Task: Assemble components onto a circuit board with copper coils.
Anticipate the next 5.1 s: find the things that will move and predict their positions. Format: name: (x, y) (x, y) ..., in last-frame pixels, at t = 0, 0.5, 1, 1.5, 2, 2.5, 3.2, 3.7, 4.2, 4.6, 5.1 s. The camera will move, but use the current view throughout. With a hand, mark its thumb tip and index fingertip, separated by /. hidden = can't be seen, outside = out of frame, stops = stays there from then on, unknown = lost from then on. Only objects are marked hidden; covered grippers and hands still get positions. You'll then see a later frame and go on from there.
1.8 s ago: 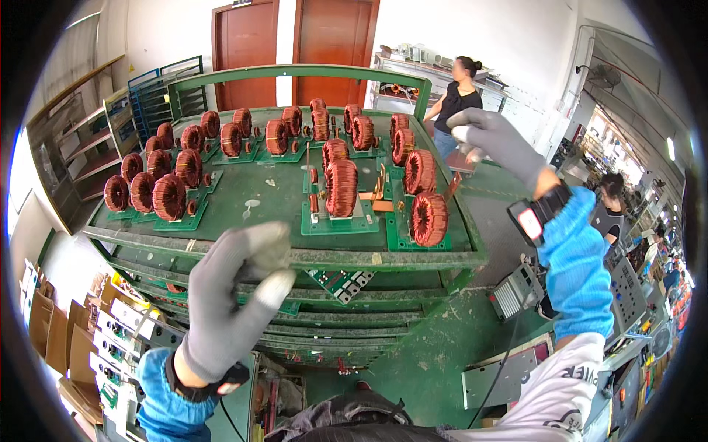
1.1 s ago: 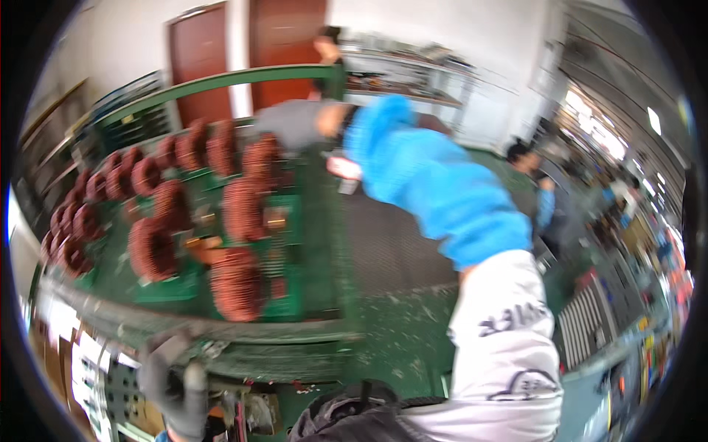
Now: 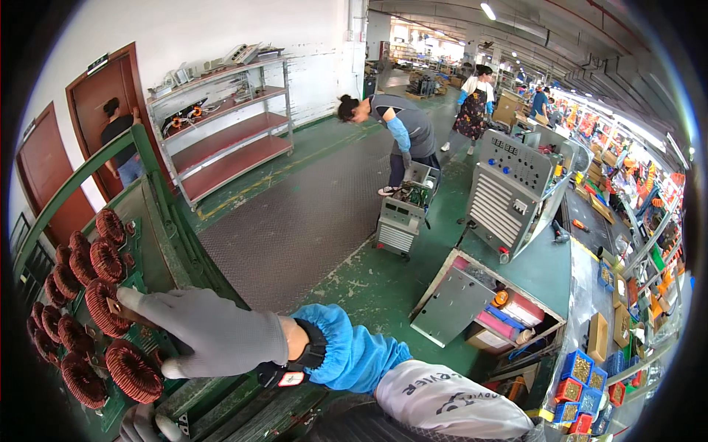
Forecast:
green circuit board with two copper coils: (111, 246) (111, 246) (111, 246) (111, 246) (111, 246) (111, 246) (111, 246) (111, 246) (111, 246) (105, 246) (138, 211)
left hand: (167, 420)/(146, 402) (167, 418)/(150, 410) (160, 411)/(148, 404) (166, 407)/(156, 401) (158, 412)/(149, 407) (157, 414)/(150, 408) (158, 414)/(149, 408) (161, 407)/(155, 404) stops
right hand: (178, 365)/(129, 280) (171, 371)/(131, 292) (166, 360)/(133, 296) (182, 391)/(115, 333) (178, 378)/(174, 362) (177, 373)/(179, 362) (179, 374)/(180, 365) (154, 270)/(154, 268) (126, 220)/(101, 209) (128, 227)/(103, 222) (161, 179)/(151, 157)

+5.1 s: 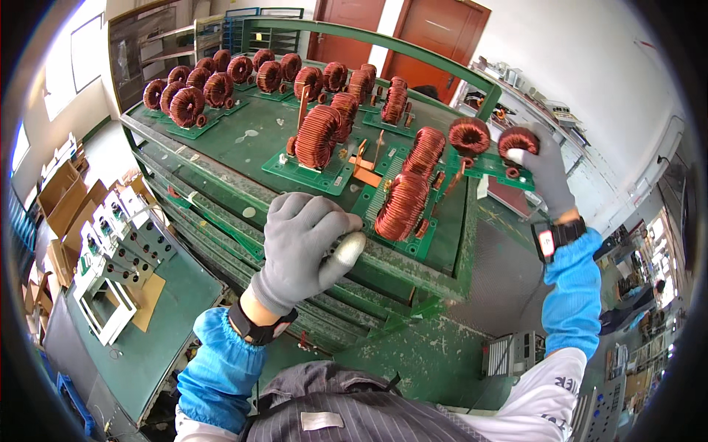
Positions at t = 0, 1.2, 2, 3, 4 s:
green circuit board with two copper coils: (492, 149) (279, 301) (263, 439) hidden hidden
green circuit board with two copper coils: (395, 104) (395, 104) (471, 113) outside outside
left hand: (362, 241)/(354, 228) (266, 347)/(254, 292) outside unknown
right hand: (512, 153)/(516, 131) (467, 148)/(455, 103) (466, 100)/(459, 92) outside outside

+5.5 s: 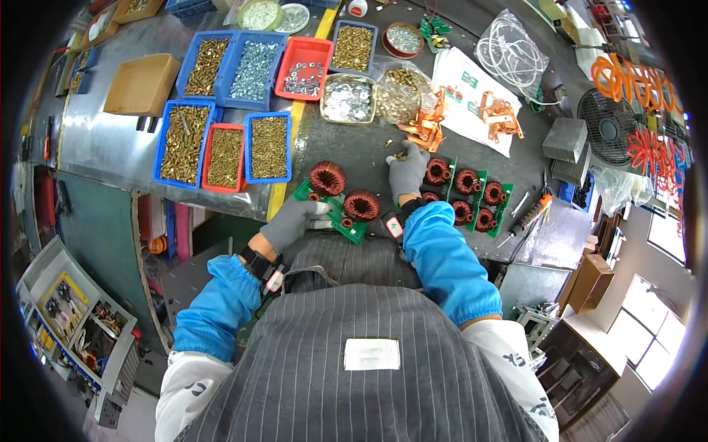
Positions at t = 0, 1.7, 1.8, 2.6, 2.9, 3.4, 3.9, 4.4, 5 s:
green circuit board with two copper coils: (338, 203) (386, 184) (385, 183) (387, 183) (385, 184) (389, 186) (386, 186) stops
small brass bolt: hidden (350, 151) (348, 150) (374, 180) (385, 194) (395, 189) (390, 191) (391, 193) hidden
left hand: (324, 206)/(330, 191) (358, 180)/(353, 172) (352, 156)/(348, 147) (385, 189)/(388, 182) (382, 186)/(386, 182) (388, 190)/(389, 190) (386, 190)/(385, 193) (391, 195)/(383, 193) (388, 206)/(381, 196)
right hand: (390, 159)/(404, 143) (380, 218)/(405, 194) (380, 218)/(402, 192) (399, 221)/(405, 199) (402, 224)/(405, 204) (473, 131)/(472, 120) (495, 123)/(492, 116) (517, 105)/(512, 97) (490, 121)/(490, 113)

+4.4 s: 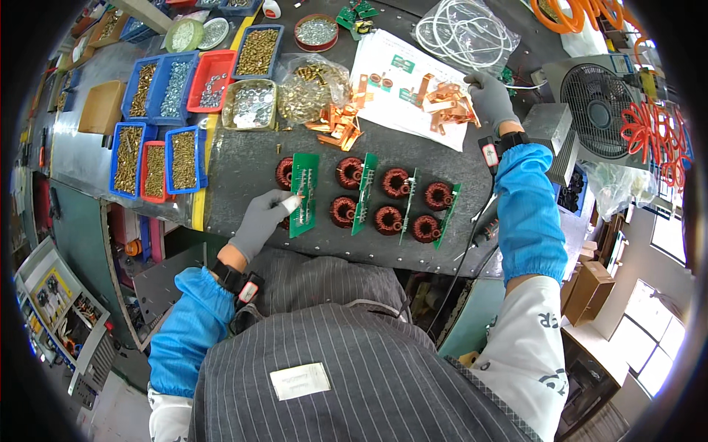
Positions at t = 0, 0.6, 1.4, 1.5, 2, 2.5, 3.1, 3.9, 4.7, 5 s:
green circuit board with two copper coils: (298, 191) (299, 193) (303, 189) (302, 189) (302, 189) (299, 186) (298, 182) (300, 176) (300, 186) (299, 186)
bent copper strip: hidden (438, 118) (381, 156) (352, 184) (321, 211) (308, 217) (286, 210) (288, 204) stops
left hand: (297, 201)/(297, 199) (302, 213)/(298, 202) (308, 213)/(307, 205) (305, 208)/(307, 206) (297, 193)/(307, 203) (294, 195)/(304, 204) (294, 195)/(300, 205) (299, 191)/(303, 207) (288, 194)/(293, 196) (289, 194)/(296, 200)
right hand: (472, 87)/(467, 80) (438, 110)/(440, 101) (384, 174)/(380, 159) (357, 192)/(352, 183) (325, 205)/(322, 201) (318, 213)/(311, 216) (292, 208)/(288, 211) (299, 204)/(292, 209) (306, 198)/(310, 191) (305, 198)/(314, 190)

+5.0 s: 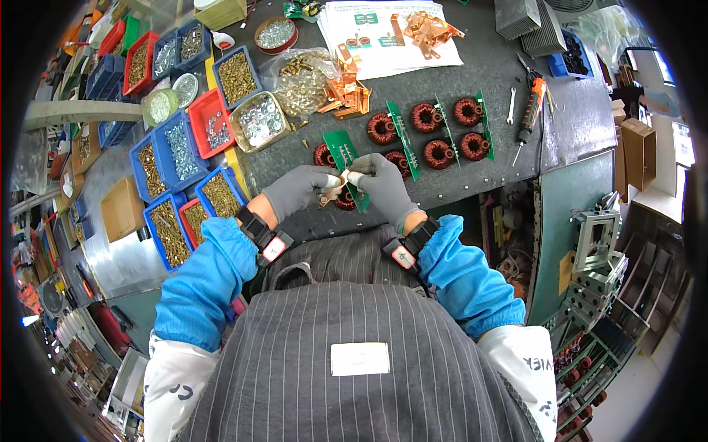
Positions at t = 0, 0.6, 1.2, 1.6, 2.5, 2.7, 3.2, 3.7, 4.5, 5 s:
green circuit board with two copper coils: (340, 169) (345, 172) (348, 172) (349, 173) (343, 171) (346, 172) (345, 173) (350, 176) (358, 191) (352, 182)
bent copper strip: (335, 188) (350, 183) hidden hidden (353, 177) (354, 177) (353, 179) (361, 178) stops
left hand: (335, 180)/(344, 183) (351, 177)/(348, 182) (358, 176)/(349, 179) (360, 177)/(351, 180) (348, 182)/(349, 178) (348, 182)/(350, 178) (347, 185)/(347, 182) (358, 183)/(356, 180) stops
right hand: (351, 176)/(355, 166) (358, 185)/(357, 175) (292, 92)/(284, 91) (269, 117)/(267, 119) (360, 167)/(357, 165) (361, 170)/(359, 167) (359, 177)/(359, 170) (254, 84)/(247, 78) (231, 131)/(227, 134) (230, 120)/(230, 113)

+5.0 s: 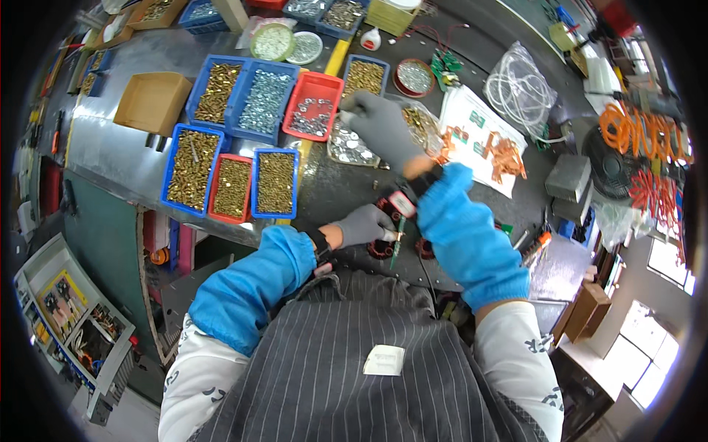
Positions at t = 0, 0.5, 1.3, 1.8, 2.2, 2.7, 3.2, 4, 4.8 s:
green circuit board with two copper coils: (388, 234) (393, 221) (386, 206) (389, 210) (388, 210) (387, 207) stops
left hand: (394, 239)/(390, 234) (388, 230)/(386, 226) (377, 206)/(376, 207) (388, 212)/(386, 217) (388, 214)/(387, 218) (384, 205)/(386, 207) (384, 206)/(387, 208) (385, 209)/(385, 211) (387, 202)/(391, 207)
right hand: (347, 121)/(349, 113) (403, 232)/(408, 227) (393, 210)/(396, 206) (394, 204)/(397, 198) (391, 204)/(394, 198) (395, 207)/(395, 201) (394, 206)/(394, 198) (392, 202)/(394, 194) (395, 194)/(400, 197)

